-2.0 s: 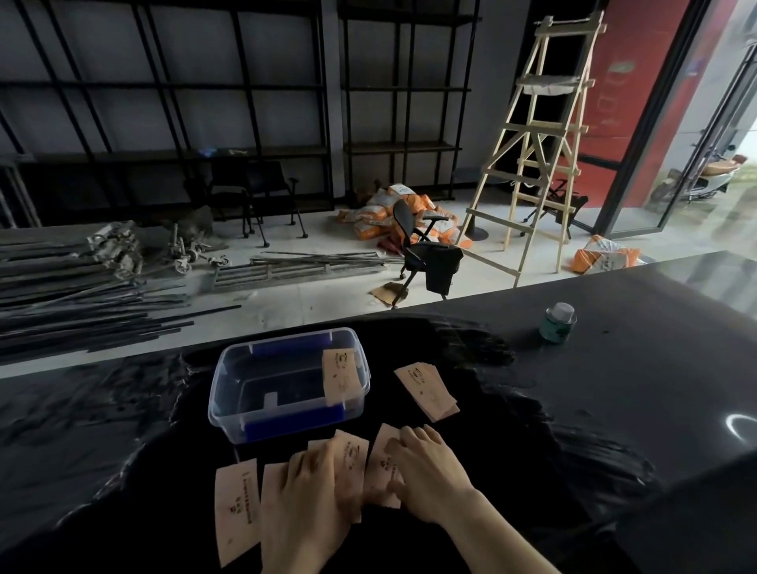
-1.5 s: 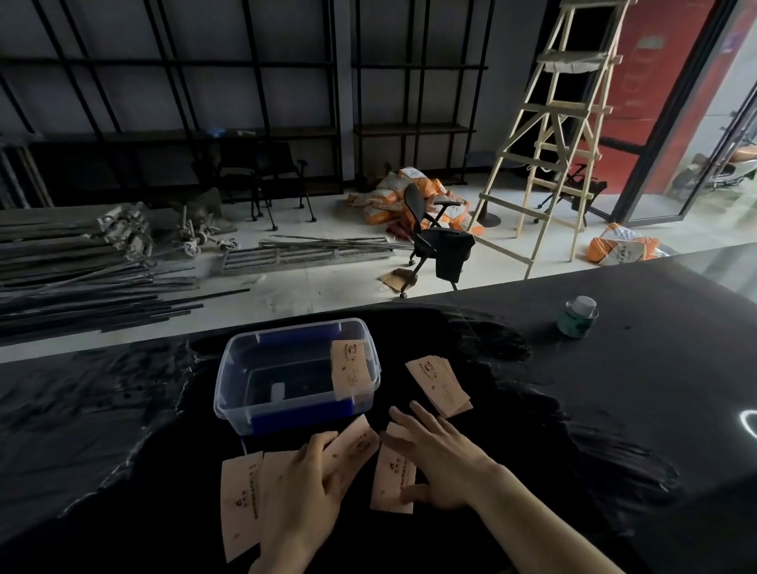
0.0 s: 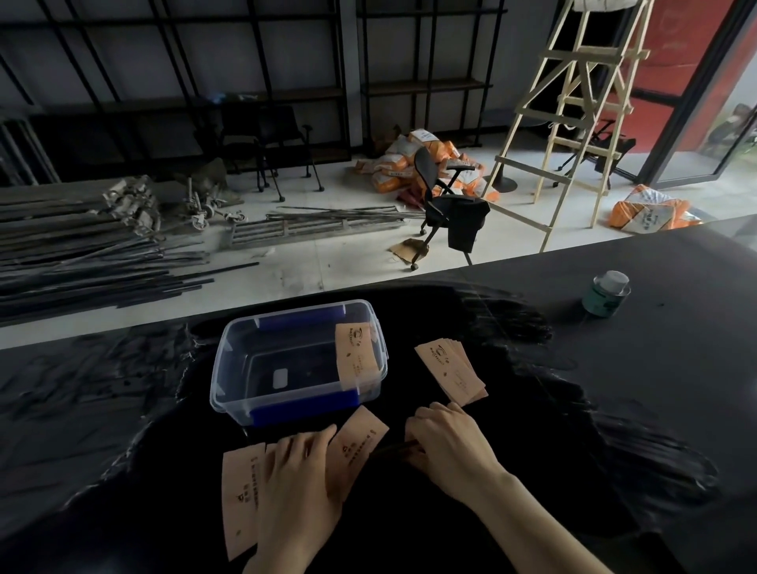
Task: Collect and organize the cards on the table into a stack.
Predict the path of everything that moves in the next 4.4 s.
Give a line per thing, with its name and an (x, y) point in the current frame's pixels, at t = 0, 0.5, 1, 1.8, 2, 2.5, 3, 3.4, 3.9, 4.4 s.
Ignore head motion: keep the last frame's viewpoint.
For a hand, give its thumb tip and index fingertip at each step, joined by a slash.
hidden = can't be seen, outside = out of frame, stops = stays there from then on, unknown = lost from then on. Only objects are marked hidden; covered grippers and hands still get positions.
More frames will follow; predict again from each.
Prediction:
stack of brown cards: (400, 451) (382, 441) (373, 443) (349, 440) (347, 444) (349, 451) (332, 448) (334, 453) (356, 440) (455, 360)
brown printed card: (352, 450) (364, 438) hidden hidden hidden hidden hidden hidden hidden hidden
brown printed card: (280, 482) (280, 482) (289, 487) (334, 444) hidden hidden hidden hidden hidden hidden
brown printed card: (242, 499) (242, 499) (242, 499) (242, 499) (242, 499) (253, 484) (323, 445) hidden hidden hidden
left hand: (352, 472)/(336, 416) (354, 432)/(371, 412) (306, 459)/(277, 429) (340, 439)/(339, 409) (332, 463)/(338, 428) (269, 474)/(233, 444) (318, 447)/(333, 410) (331, 456)/(329, 426) (345, 451)/(344, 430) (450, 368)/(439, 348)
right hand: (398, 447)/(405, 440) (381, 450)/(384, 376) (367, 451)/(386, 429) (347, 456)/(354, 421) (350, 459)/(359, 435) (344, 465)/(361, 440) (328, 471)/(338, 401) (340, 473)/(350, 446) (379, 448)/(371, 424) (456, 374)/(459, 359)

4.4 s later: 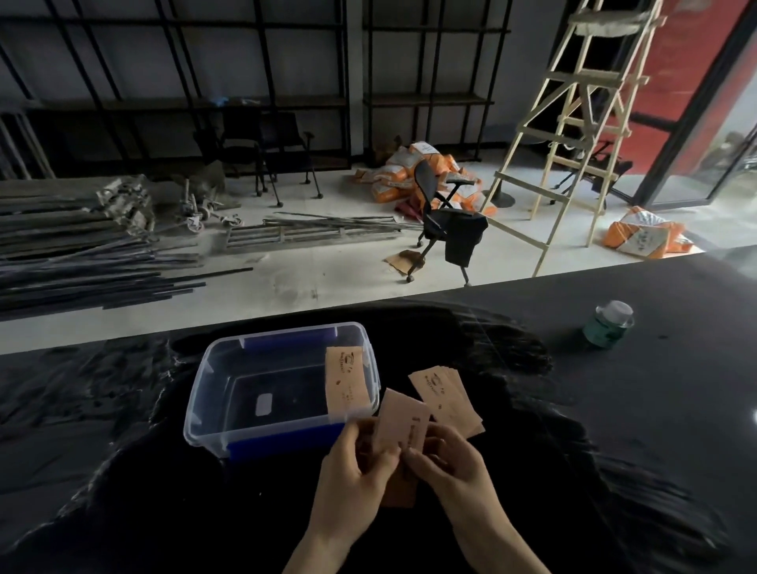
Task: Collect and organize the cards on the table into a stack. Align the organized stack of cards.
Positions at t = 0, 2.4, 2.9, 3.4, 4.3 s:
stack of brown cards: (400, 440) hidden hidden (226, 550) (219, 556)

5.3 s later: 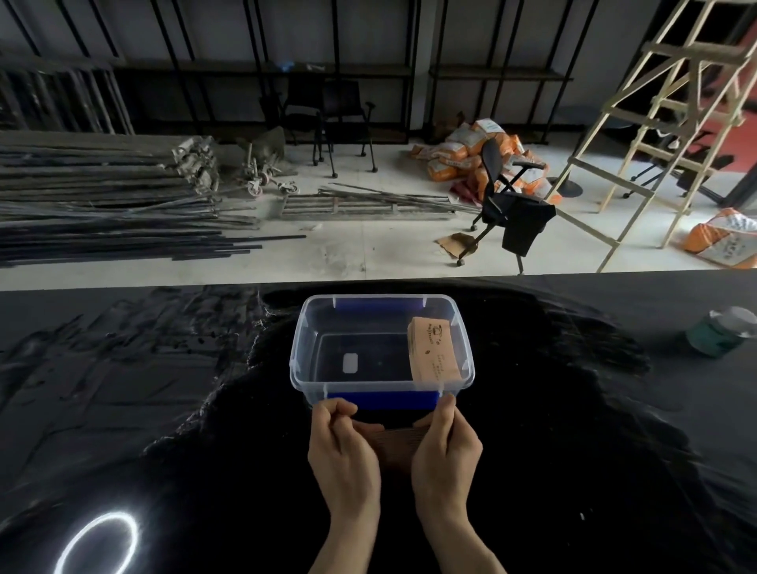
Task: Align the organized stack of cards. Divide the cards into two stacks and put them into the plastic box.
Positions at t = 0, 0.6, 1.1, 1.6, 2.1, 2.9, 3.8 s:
stack of brown cards: (395, 445) (417, 443) (399, 351) (350, 342) (359, 349) (396, 376) (403, 379)
left hand: (334, 419)/(354, 409) (432, 426)/(421, 385) (393, 369)/(387, 350) (349, 327)/(325, 320) (364, 335)/(338, 331) (402, 370)/(361, 354) (411, 349)/(382, 357)
right hand: (451, 393)/(417, 426) (439, 316)/(436, 360) (404, 364)/(405, 347) (380, 392)/(388, 338) (372, 466)/(379, 418) (494, 393)/(510, 359) (492, 394)/(506, 365)

